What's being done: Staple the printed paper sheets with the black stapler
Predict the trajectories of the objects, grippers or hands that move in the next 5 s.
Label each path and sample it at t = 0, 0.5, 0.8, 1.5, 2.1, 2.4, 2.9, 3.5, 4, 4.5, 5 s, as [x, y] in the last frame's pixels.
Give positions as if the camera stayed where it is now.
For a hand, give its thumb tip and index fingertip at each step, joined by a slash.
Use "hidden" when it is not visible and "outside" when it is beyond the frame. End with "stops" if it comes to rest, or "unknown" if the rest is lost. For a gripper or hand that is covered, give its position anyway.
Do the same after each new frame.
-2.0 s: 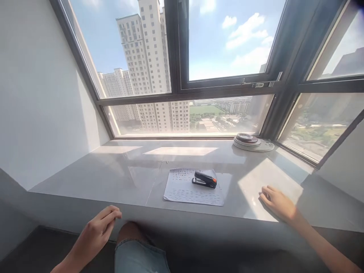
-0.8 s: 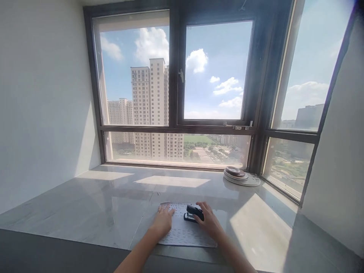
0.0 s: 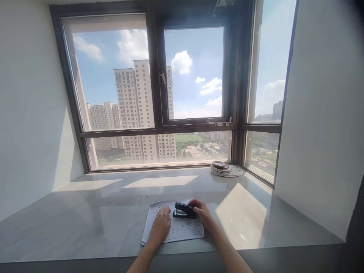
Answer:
left hand: [169, 217]/[171, 212] [168, 217]/[172, 213] [168, 217]/[172, 214] [168, 217]/[172, 214] [168, 218]/[173, 214] [168, 218]/[172, 215] [167, 213]/[172, 211] [169, 209]/[173, 208] [169, 208]/[172, 207] stops
right hand: [194, 211]/[189, 207] [190, 216]/[185, 209] [190, 216]/[185, 208] [188, 214]/[186, 207] [194, 219]/[186, 208] [190, 217]/[185, 207] [188, 217]/[185, 208] [188, 217]/[185, 208] [187, 214]/[185, 207] [190, 213]/[184, 207] [194, 212]/[187, 211]

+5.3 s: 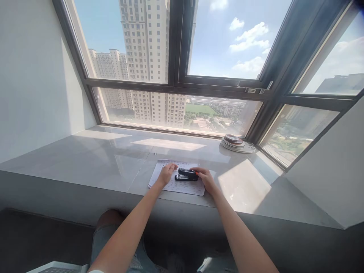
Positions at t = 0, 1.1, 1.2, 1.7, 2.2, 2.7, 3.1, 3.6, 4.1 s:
black stapler with orange button: [187, 175] [187, 175] [188, 174] [192, 167] [184, 171] [183, 173] [183, 170] [189, 169] [189, 170]
left hand: [175, 164]/[178, 167] [172, 161]/[176, 166] [173, 162]/[176, 166] [176, 164]/[177, 166] [172, 163]/[176, 166] [175, 163]/[175, 166] [175, 164]/[173, 164] [170, 161]/[170, 162] [174, 163]/[175, 162]
right hand: [196, 173]/[190, 170] [190, 179]/[189, 174] [192, 177]/[191, 173] [197, 170]/[196, 166] [193, 176]/[186, 172] [189, 179]/[182, 176] [192, 174]/[187, 171] [194, 173]/[194, 171] [194, 169]/[194, 169]

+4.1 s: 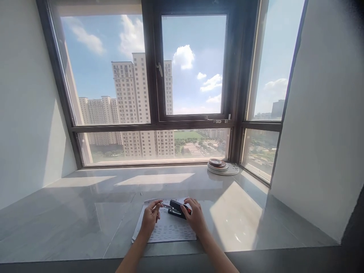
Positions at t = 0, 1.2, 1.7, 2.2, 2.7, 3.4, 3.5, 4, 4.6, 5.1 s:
black stapler with orange button: [179, 209] [167, 208] [173, 211] [180, 210] stops
small strip of staples: hidden hidden hidden [187, 181] [199, 187] [193, 184] stops
small strip of staples: [140, 194] [140, 194] [140, 194] [140, 194] [140, 194] [146, 195] [150, 191] [156, 192] [166, 200] hidden
left hand: [161, 204]/[163, 202] [167, 211]/[168, 220] [166, 212]/[169, 221] [162, 210]/[167, 212] [137, 197]/[146, 192] [147, 193]/[148, 195] [150, 190]/[152, 192] [156, 193]/[157, 192] [165, 200]/[169, 200] [170, 208]/[173, 208]
right hand: [183, 206]/[183, 207] [166, 209]/[166, 215] [166, 212]/[169, 213] [188, 183]/[189, 185] [200, 187]/[199, 189] [187, 185]/[188, 189] [184, 186]/[185, 190] [178, 194]/[180, 199] [181, 192]/[183, 197] [182, 192]/[183, 197]

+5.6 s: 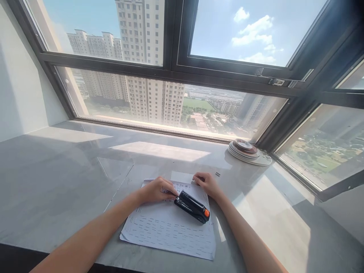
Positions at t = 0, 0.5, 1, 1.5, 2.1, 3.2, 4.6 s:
black stapler with orange button: [192, 207] [192, 207] [192, 207] [185, 200] [179, 198] [182, 196] [212, 201]
printed paper sheets: [171, 218] [171, 218] [171, 218] [171, 218] [171, 218] [162, 213] [196, 215]
left hand: [176, 200]/[180, 197] [167, 193]/[170, 194] [168, 194]/[169, 195] [171, 198]/[170, 192] [169, 198]/[170, 192] [144, 157]/[140, 167] [109, 182]/[107, 174]
right hand: [194, 177]/[195, 183] [194, 176]/[194, 182] [194, 184]/[193, 188] [182, 206]/[184, 191] [174, 203]/[174, 197] [178, 198]/[178, 191] [209, 204]/[206, 195]

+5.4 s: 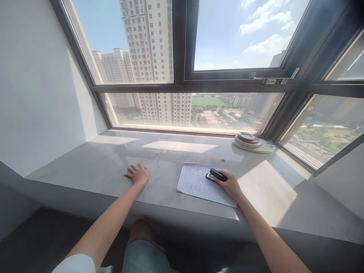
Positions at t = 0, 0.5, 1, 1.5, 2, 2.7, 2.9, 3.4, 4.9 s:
black stapler with orange button: [217, 176] [218, 175] [216, 174] [216, 174] [216, 175] [217, 176] [221, 175] [224, 175] [221, 169]
printed paper sheets: [205, 184] [202, 181] [207, 183] [207, 183] [207, 182] [206, 182] [211, 183] [213, 181] [210, 177]
right hand: [215, 178]/[215, 172] [214, 177]/[215, 171] [214, 176]/[214, 171] [215, 176]/[214, 171] [215, 176]/[215, 171] [215, 179]/[214, 173] [218, 179]/[218, 172] [224, 173]/[222, 170] [219, 176]/[218, 167]

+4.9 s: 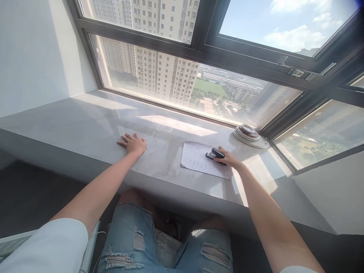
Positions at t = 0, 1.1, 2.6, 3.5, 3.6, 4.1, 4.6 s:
black stapler with orange button: [216, 155] [178, 145] [206, 159] [214, 163] stops
printed paper sheets: [205, 159] [167, 153] [194, 165] [197, 165] stops
left hand: [143, 139]/[135, 135] [141, 138]/[135, 135] [140, 138]/[134, 136] [140, 137]/[134, 136] [139, 137]/[134, 136] [139, 138]/[134, 136] [180, 166]/[186, 158]
right hand: [214, 160]/[214, 152] [175, 153]/[174, 145] [206, 164]/[204, 156] [238, 178]/[239, 172] stops

